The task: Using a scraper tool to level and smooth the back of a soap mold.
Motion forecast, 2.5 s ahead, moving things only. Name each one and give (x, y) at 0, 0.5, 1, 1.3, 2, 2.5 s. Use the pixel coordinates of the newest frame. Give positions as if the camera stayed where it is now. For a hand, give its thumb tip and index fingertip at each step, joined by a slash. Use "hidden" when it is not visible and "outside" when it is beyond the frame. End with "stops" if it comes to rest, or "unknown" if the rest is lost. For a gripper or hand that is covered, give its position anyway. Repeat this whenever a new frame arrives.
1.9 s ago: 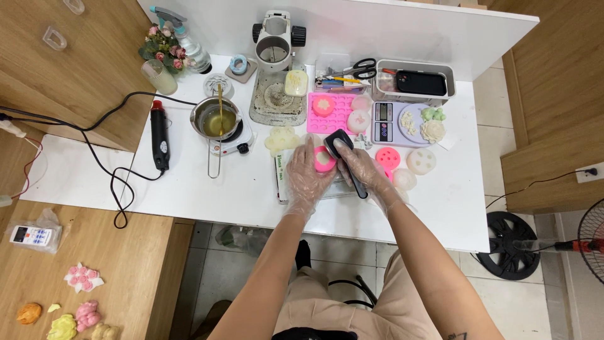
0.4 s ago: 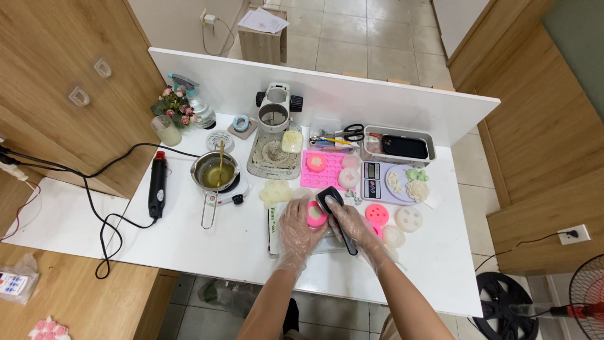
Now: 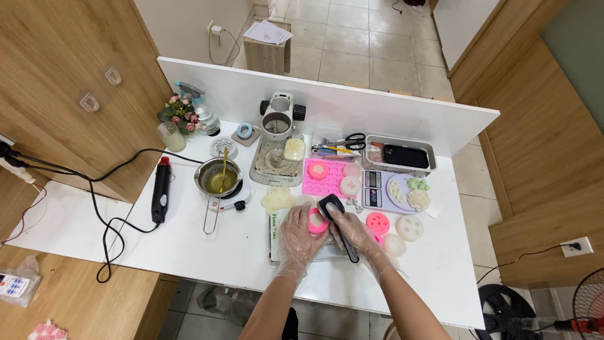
left hand: (327, 228)/(307, 202) (327, 227)/(307, 202) (328, 234)/(312, 201) (328, 232)/(313, 198) (331, 226)/(297, 203) (323, 241)/(308, 207)

